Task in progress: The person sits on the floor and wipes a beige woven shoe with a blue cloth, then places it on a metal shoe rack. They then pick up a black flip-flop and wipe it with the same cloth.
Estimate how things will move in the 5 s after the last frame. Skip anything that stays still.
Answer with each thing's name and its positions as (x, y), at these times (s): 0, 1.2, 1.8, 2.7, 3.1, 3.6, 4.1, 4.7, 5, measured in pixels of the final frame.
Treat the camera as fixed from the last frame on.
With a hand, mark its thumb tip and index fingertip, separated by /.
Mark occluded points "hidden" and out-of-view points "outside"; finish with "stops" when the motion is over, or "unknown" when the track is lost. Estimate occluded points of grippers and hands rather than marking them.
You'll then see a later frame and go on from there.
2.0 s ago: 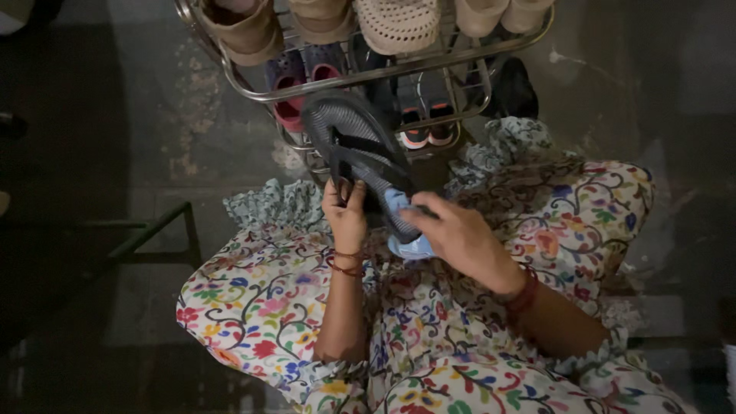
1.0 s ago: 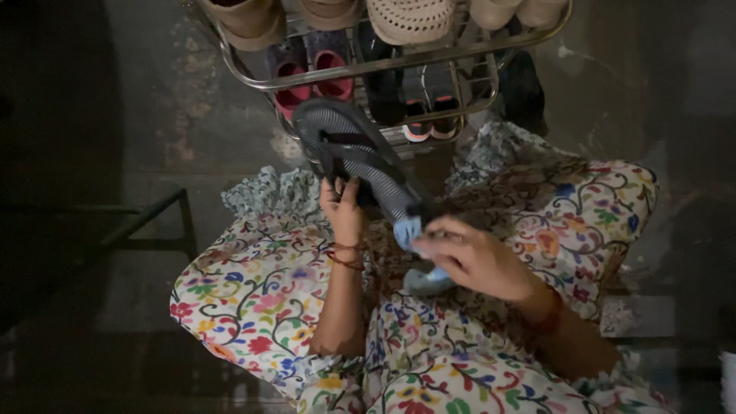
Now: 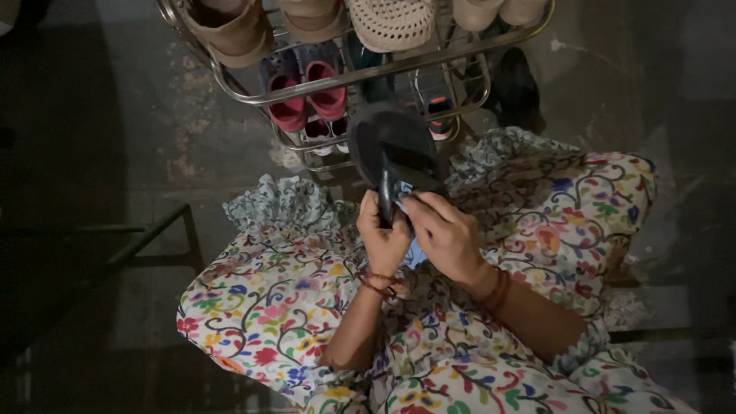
black flip-flop: (397, 159) (371, 172) (364, 171) (400, 191) (407, 189) (417, 202) (412, 191) stops
blue cloth: (412, 230) (429, 226) (424, 246) (430, 206) (435, 203) (428, 205) (425, 199) (444, 184) (429, 185)
left hand: (395, 208)/(389, 212) (373, 193)/(360, 207) (366, 192)/(355, 203) (395, 207)/(392, 198) (397, 206)/(391, 210) (401, 220)/(399, 214) (396, 222)/(390, 210) (393, 211)/(389, 210) (392, 204)/(384, 210)
right hand: (415, 212)/(406, 197) (439, 231)/(433, 212) (430, 250)/(425, 234) (413, 166)/(410, 146) (437, 196)/(427, 181) (439, 205)/(421, 186) (438, 171)/(424, 157) (453, 166)/(438, 146) (442, 189)/(425, 170)

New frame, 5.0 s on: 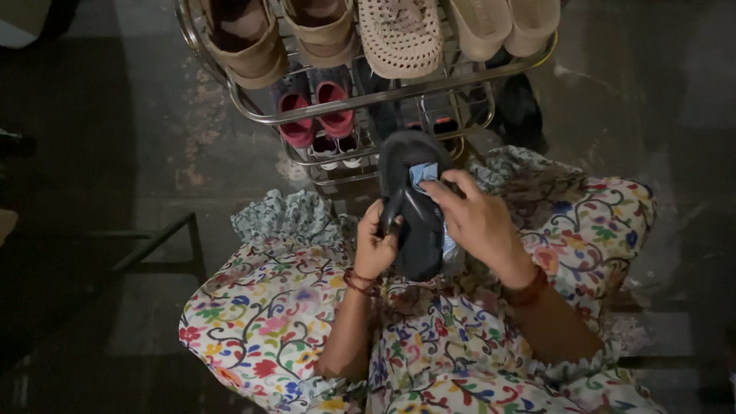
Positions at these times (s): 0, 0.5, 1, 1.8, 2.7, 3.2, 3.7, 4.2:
black flip-flop: (415, 207) (418, 205) (404, 193) (392, 185) (357, 191) (372, 190) (393, 199) (384, 202)
blue cloth: (435, 201) (452, 213) (441, 225) (432, 238) (425, 232) (432, 228) (441, 219) (431, 241)
left hand: (398, 218)/(390, 224) (405, 219)/(396, 226) (390, 209)/(384, 213) (387, 207)/(382, 206) (355, 203)/(351, 207) (365, 205)/(358, 194) (377, 209)/(368, 202) (372, 207)/(362, 209)
right hand: (448, 205)/(431, 187) (453, 192)/(446, 175) (445, 225)/(438, 207) (431, 233)/(437, 216) (428, 245)/(428, 229) (431, 237)/(433, 216) (443, 232)/(441, 209) (437, 261)/(433, 243)

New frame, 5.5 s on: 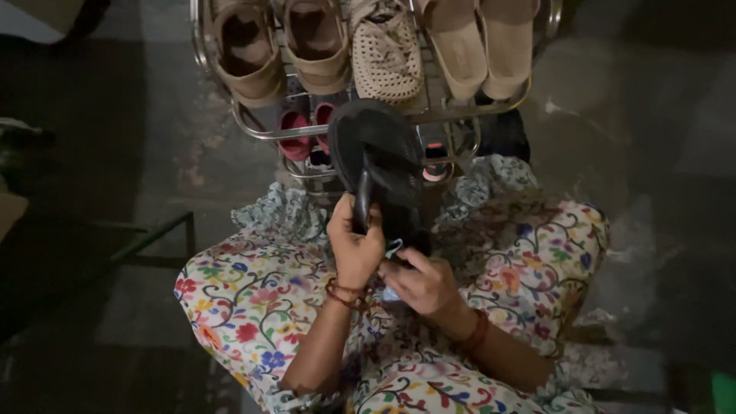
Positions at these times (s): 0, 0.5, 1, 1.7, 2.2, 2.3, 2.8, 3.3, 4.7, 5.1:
black flip-flop: (382, 173) (362, 171) (370, 163) (392, 165) (405, 183) (411, 188) (408, 186) (369, 168) (413, 224) (422, 219)
blue cloth: (392, 270) (402, 243) (419, 238) (418, 235) (417, 263) (417, 250) (417, 191) (404, 252) (449, 204) (386, 202)
left hand: (374, 206)/(363, 219) (363, 198)/(359, 205) (371, 190)/(366, 201) (387, 204)/(375, 218) (400, 236)/(392, 233) (406, 242)/(399, 234) (403, 241)/(396, 235) (363, 203)/(351, 217) (385, 247)/(385, 234) (394, 256)/(400, 236)
right hand: (387, 275)/(386, 265) (400, 256)/(404, 240) (418, 252)/(422, 236) (427, 235)/(425, 219) (432, 231)/(426, 219) (434, 229)/(434, 215) (409, 231)/(419, 210) (409, 263)/(409, 242) (450, 189)/(444, 172) (426, 218)/(394, 206)

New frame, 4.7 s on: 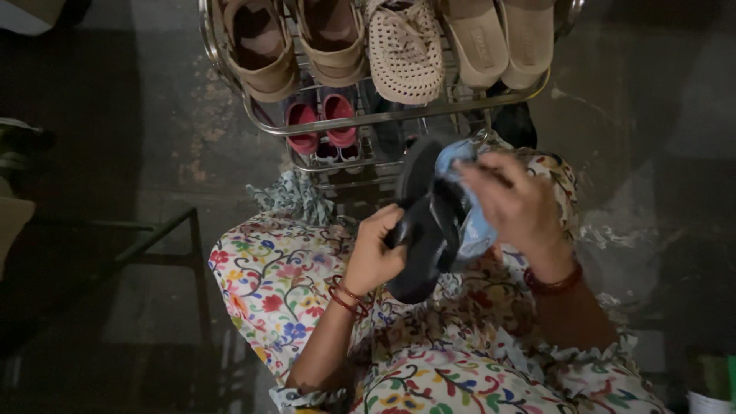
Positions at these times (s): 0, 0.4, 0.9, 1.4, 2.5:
black flip-flop: (428, 219) (438, 213) (412, 207) (419, 217) (412, 198)
blue cloth: (467, 198) (402, 197) (448, 206) (435, 180) (442, 160)
left hand: (400, 243)/(399, 229) (409, 252)/(415, 232) (389, 239)/(388, 224) (394, 243)/(394, 226) (396, 219)/(384, 227)
right hand: (468, 182)/(461, 164) (444, 213)/(411, 201) (455, 183)/(447, 170) (444, 187)/(433, 173) (450, 173)/(453, 159)

